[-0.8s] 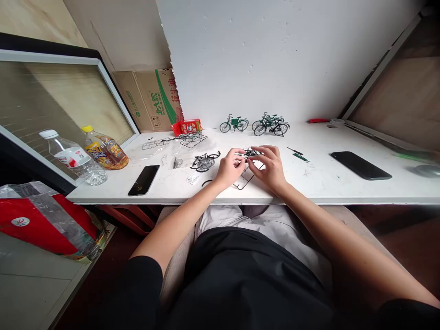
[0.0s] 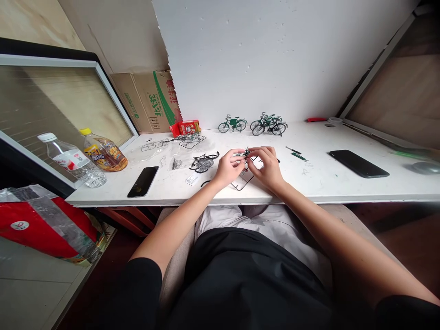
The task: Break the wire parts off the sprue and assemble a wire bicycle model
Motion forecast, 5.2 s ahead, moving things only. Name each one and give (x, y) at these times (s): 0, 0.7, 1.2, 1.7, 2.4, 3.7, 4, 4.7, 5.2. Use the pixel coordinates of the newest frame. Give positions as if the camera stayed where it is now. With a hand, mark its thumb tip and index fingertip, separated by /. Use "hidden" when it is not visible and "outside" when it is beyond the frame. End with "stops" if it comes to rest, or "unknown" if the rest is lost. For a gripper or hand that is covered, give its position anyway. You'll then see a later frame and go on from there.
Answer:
left hand: (247, 160)/(244, 153) (247, 158)/(242, 153) (245, 158)/(244, 152) (247, 164)/(247, 154) (248, 165)/(249, 155) (248, 162)/(251, 159) (246, 159)/(248, 157) (243, 161)/(244, 156) (243, 160)/(244, 155)
right hand: (249, 161)/(245, 159) (248, 161)/(246, 161) (250, 160)/(245, 158) (248, 160)/(247, 158) (251, 158)/(247, 153) (250, 160)/(246, 158) (249, 159)/(252, 151) (249, 161)/(247, 159) (251, 160)/(245, 158)

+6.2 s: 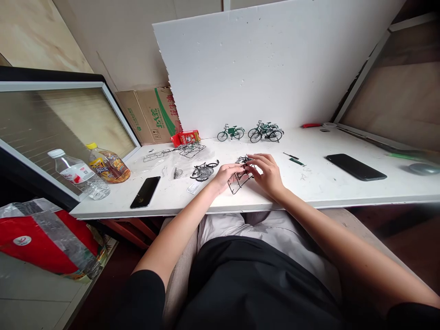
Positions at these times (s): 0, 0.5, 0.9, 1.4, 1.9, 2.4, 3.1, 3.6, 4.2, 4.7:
black plastic parts sprue: (240, 178) (243, 185) (239, 182) (243, 177) (244, 171) (243, 168) (252, 180) (252, 178) (251, 173) (250, 173)
left hand: (246, 169)/(247, 167) (254, 173)/(254, 171) (249, 170)/(249, 169) (251, 169)/(250, 162) (250, 169)/(250, 158) (250, 170)/(249, 157) (253, 157)/(251, 163) (249, 154)/(247, 158) (249, 155)/(246, 157) (246, 155)/(243, 159)

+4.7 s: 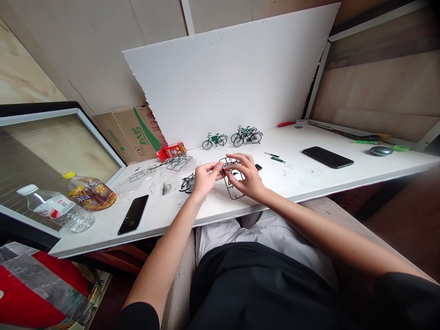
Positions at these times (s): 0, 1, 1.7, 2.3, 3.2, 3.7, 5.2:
black plastic parts sprue: (233, 179) (232, 180) (227, 189) (224, 187) (231, 169) (219, 161) (216, 160)
left hand: (225, 162)/(225, 166) (235, 171)/(233, 164) (234, 175)/(234, 173) (234, 175)/(229, 170) (207, 151)/(209, 151) (229, 164)/(227, 160) (227, 164)/(226, 161)
right hand: (228, 173)/(225, 172) (230, 168)/(226, 169) (234, 168)/(229, 170) (232, 168)/(229, 169) (237, 159)/(235, 163) (228, 165)/(229, 167) (226, 170)/(229, 168)

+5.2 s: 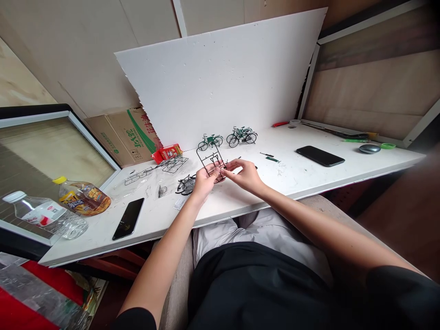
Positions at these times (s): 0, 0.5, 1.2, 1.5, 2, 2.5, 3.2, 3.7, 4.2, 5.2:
black plastic parts sprue: (212, 161) (221, 164) (217, 162) (217, 163) (221, 166) (216, 163) (213, 166) (202, 169) (215, 173) (223, 176)
left hand: (223, 165)/(221, 161) (228, 170)/(228, 163) (225, 167)/(223, 166) (226, 169)/(222, 169) (228, 172)/(225, 172) (225, 168)/(220, 169) (226, 169)/(218, 171) (214, 167)/(207, 169) (225, 174)/(215, 167) (228, 168)/(230, 168)
right hand: (222, 170)/(225, 169) (227, 168)/(235, 176) (227, 172)/(230, 177) (228, 172)/(232, 178) (226, 176)/(234, 184) (227, 171)/(232, 180) (224, 174)/(228, 181) (237, 158)/(238, 168) (238, 169)/(241, 173) (225, 166)/(229, 169)

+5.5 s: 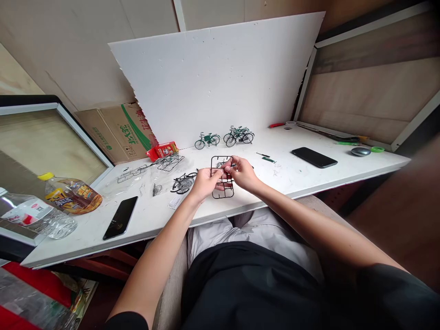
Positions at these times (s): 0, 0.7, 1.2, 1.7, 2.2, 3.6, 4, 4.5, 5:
black plastic parts sprue: (222, 177) (227, 174) (223, 178) (225, 180) (222, 183) (217, 188) stops
left hand: (225, 169)/(229, 172) (222, 166)/(230, 170) (228, 172)/(228, 174) (227, 170)/(225, 176) (226, 173)/(221, 177) (223, 179)/(223, 184) stops
right hand: (225, 167)/(226, 169) (225, 162)/(229, 166) (223, 167)/(222, 166) (224, 174)/(225, 170) (222, 182)/(226, 187) (224, 182)/(230, 185) (223, 185)/(224, 190) stops

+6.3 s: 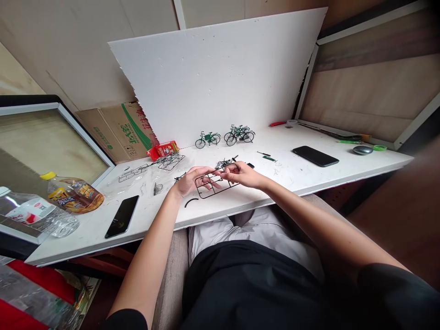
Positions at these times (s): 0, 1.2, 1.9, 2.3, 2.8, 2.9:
black plastic parts sprue: (216, 183) (222, 164) (217, 166) (219, 170) (223, 170) (222, 172)
left hand: (209, 168)/(219, 173) (210, 169)/(219, 167) (219, 163)/(216, 163) (217, 170)/(219, 172) (219, 174)/(221, 175) (218, 174)/(220, 176)
right hand: (221, 176)/(234, 179) (228, 161)/(237, 168) (232, 148)/(230, 142) (218, 164)/(219, 177) (224, 163)/(227, 170) (222, 164)/(226, 172)

